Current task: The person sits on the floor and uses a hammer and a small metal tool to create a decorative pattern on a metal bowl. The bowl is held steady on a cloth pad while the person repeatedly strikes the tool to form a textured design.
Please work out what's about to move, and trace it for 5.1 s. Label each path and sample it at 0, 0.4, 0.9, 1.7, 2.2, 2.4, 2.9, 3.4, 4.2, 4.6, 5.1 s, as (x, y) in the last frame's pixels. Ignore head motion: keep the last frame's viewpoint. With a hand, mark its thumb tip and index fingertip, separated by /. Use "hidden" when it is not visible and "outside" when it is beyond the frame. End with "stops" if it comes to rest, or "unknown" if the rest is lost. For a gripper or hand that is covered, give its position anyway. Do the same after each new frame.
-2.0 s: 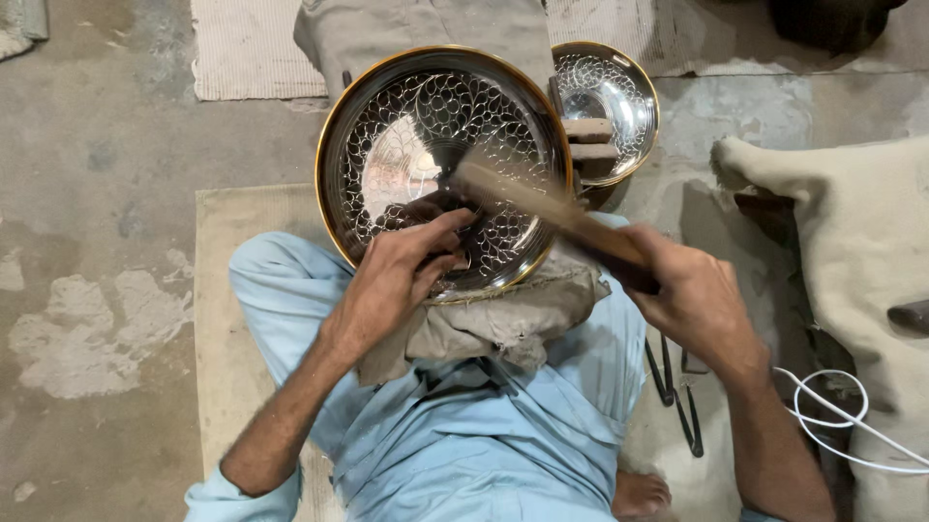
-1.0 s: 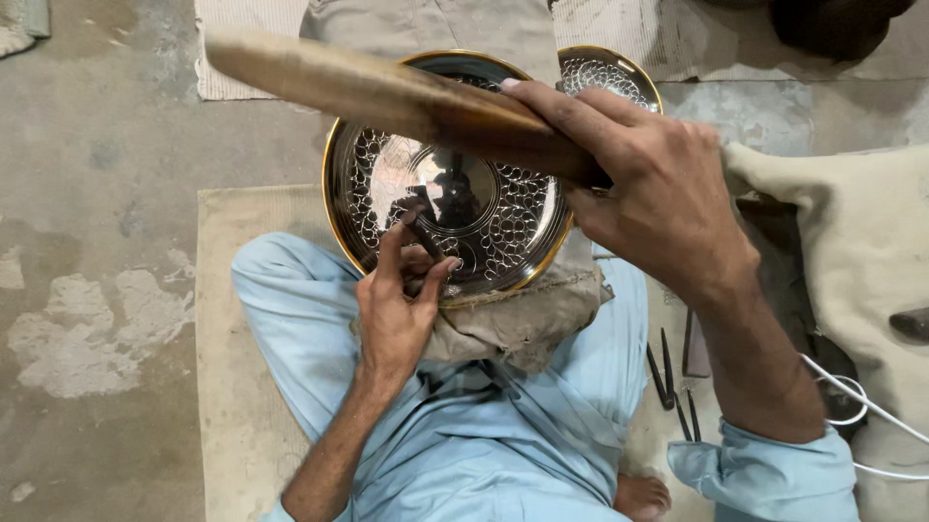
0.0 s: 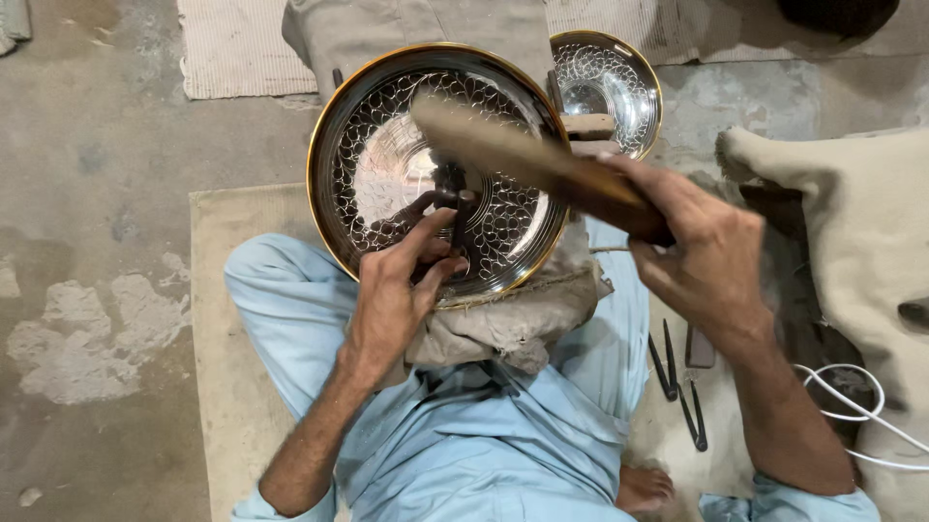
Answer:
wooden mallet stick: (549, 170) (614, 145) (631, 178) (660, 217) (664, 262) (676, 273) (673, 340) (616, 288) (617, 284) (631, 273) (663, 167)
small metal punch: (460, 225) (472, 229) (477, 243) (491, 249) (498, 259) (505, 267) (511, 287) (501, 252) (511, 260) (504, 250) (483, 231)
left hand: (460, 263)/(452, 206) (464, 267)/(462, 210) (462, 272)/(482, 221) (473, 278)/(494, 226) (458, 284)/(511, 237) (458, 286)/(511, 244) (466, 282)/(516, 265) (469, 277)/(513, 241) (461, 269)/(518, 242) (457, 275)/(510, 231) (465, 262)/(481, 212)
right hand: (635, 210)/(618, 152) (642, 241)/(648, 174) (641, 259)/(656, 203) (644, 287)/(658, 253) (628, 314)/(639, 292) (630, 315)/(648, 296) (622, 338)/(643, 322) (636, 340)/(645, 299) (630, 330)/(648, 296) (630, 317)/(648, 274) (620, 253)/(646, 193)

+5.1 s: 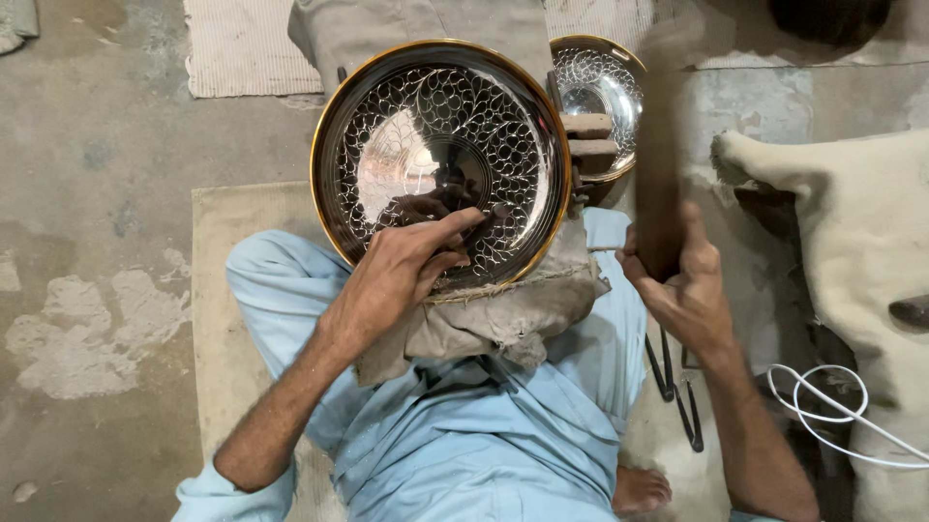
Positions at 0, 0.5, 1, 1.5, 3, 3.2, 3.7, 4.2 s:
wooden mallet stick: (659, 167) (554, 162) (544, 136) (514, 122) (566, 215) (604, 218) (602, 261) (592, 282)
small metal punch: (480, 229) (461, 226) (450, 216) (428, 228) (483, 238) (492, 242) (496, 257) (501, 266)
left hand: (462, 260)/(479, 209) (451, 257)/(453, 204) (448, 252)/(443, 203) (451, 256)/(421, 205) (467, 268)/(486, 217) (471, 270)/(498, 221) (464, 277)/(506, 237) (446, 285)/(510, 248)
right hand: (617, 252)/(643, 192) (629, 244)/(614, 155) (625, 220)/(600, 137) (622, 166)/(608, 93) (644, 262)/(634, 217) (631, 279)/(638, 231) (621, 313)/(630, 269) (627, 327)/(629, 290)

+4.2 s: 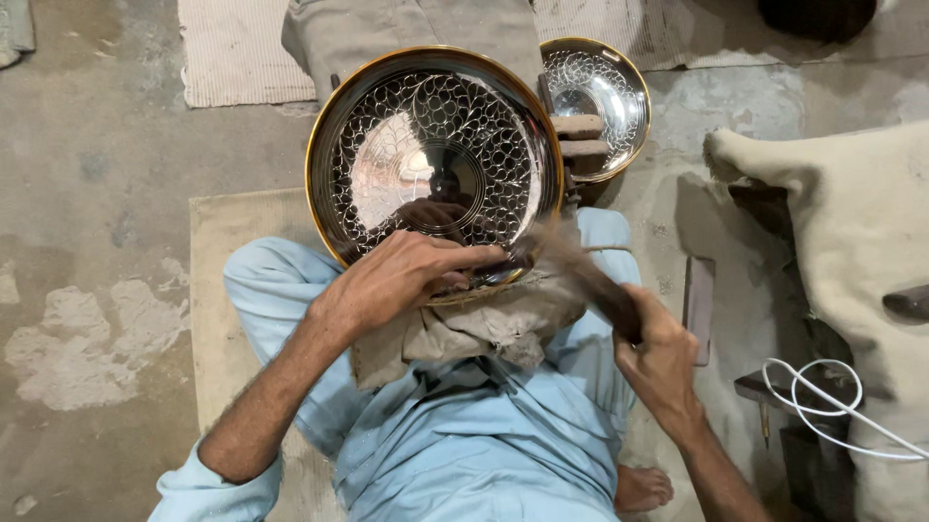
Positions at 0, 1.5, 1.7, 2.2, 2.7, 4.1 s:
wooden mallet stick: (588, 281) (680, 328) (584, 282) (582, 270) (563, 230) (475, 125)
small metal punch: (496, 267) (505, 277) (496, 251) (499, 260) (480, 237) (410, 225)
left hand: (442, 287)/(505, 249) (450, 273)/(511, 255) (465, 265)/(512, 234) (445, 267)/(508, 244) (445, 267)/(490, 219) (433, 251)/(399, 203)
right hand: (624, 326)/(625, 288) (607, 319)/(623, 315) (598, 334)/(614, 310) (602, 319)/(618, 294) (605, 294)/(619, 258) (584, 192)/(559, 107)

